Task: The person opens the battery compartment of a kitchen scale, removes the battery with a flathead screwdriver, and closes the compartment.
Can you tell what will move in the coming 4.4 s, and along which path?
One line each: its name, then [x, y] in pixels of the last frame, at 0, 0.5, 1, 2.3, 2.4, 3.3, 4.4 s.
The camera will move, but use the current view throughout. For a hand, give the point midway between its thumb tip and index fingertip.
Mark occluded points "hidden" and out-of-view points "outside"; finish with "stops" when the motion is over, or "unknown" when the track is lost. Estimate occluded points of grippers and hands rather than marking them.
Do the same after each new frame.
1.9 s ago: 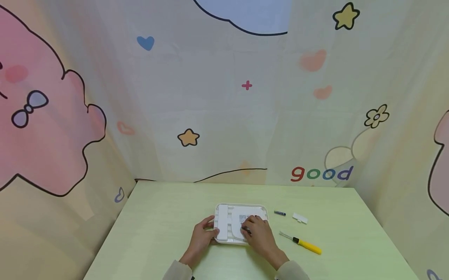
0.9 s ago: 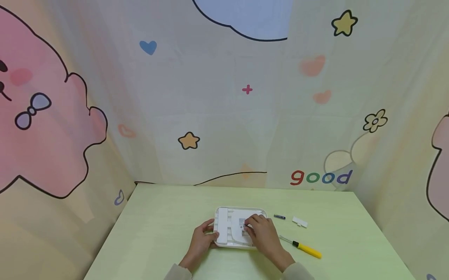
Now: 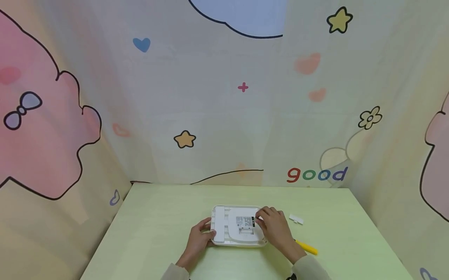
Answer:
small cylindrical battery: [260, 219] [270, 216] [274, 217] [275, 219] [275, 219] [278, 222] [278, 222]
right hand: [256, 214] [266, 211] [270, 211] [273, 215] [273, 216] [275, 212] [290, 214]

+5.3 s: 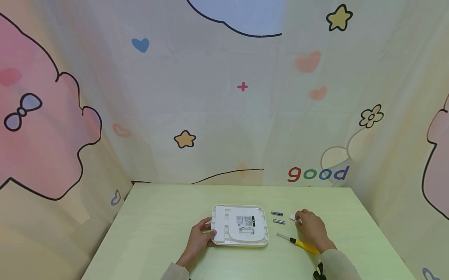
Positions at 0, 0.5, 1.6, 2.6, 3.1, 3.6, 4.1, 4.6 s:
white plastic battery cover: [295, 218] [295, 217] [295, 216] [278, 218] [263, 224] [248, 230] [245, 227] [244, 230]
right hand: [293, 217] [293, 215] [288, 209] [271, 211] [258, 217] [253, 225] [250, 225] [249, 226]

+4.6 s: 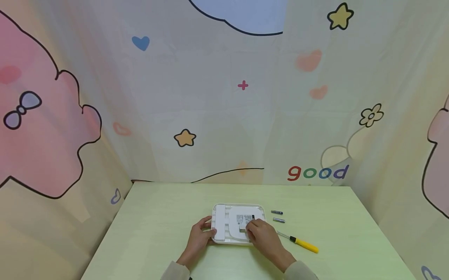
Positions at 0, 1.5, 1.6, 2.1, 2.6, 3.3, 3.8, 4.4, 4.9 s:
right hand: [249, 225] [249, 227] [249, 228] [248, 228] [246, 232] [246, 232] [253, 220] [265, 213] [264, 215]

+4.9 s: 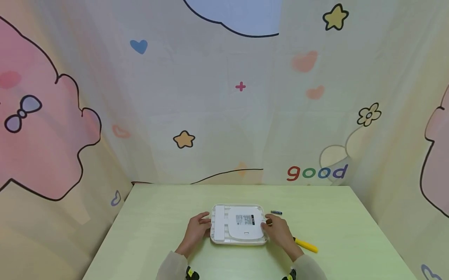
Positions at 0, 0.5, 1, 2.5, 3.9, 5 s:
yellow and white kitchen scale: [239, 225] [238, 225] [238, 219] [238, 213] [237, 218] [236, 226]
right hand: [264, 215] [263, 216] [263, 211] [262, 204] [263, 213] [260, 218]

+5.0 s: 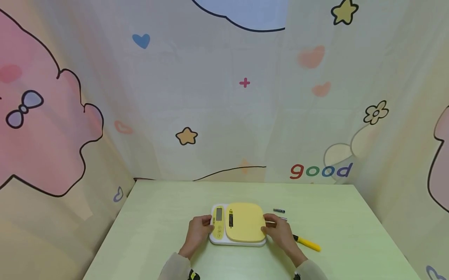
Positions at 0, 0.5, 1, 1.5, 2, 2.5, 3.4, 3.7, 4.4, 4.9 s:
left hand: [216, 216] [215, 211] [218, 202] [222, 200] [223, 202] [223, 205] [219, 210] [217, 212] [216, 218] [216, 223]
right hand: [262, 216] [263, 217] [260, 222] [262, 228] [264, 229] [263, 230] [265, 222] [265, 218] [263, 215] [262, 210]

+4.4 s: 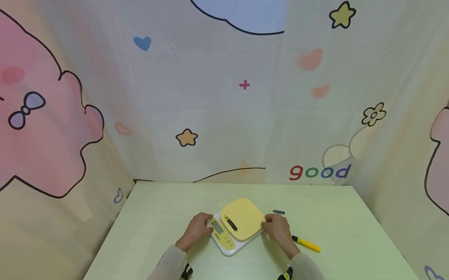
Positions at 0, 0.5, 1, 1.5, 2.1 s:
left hand: [216, 220] [215, 224] [217, 230] [219, 234] [223, 238]
right hand: [263, 216] [261, 211] [261, 203] [259, 201] [258, 199]

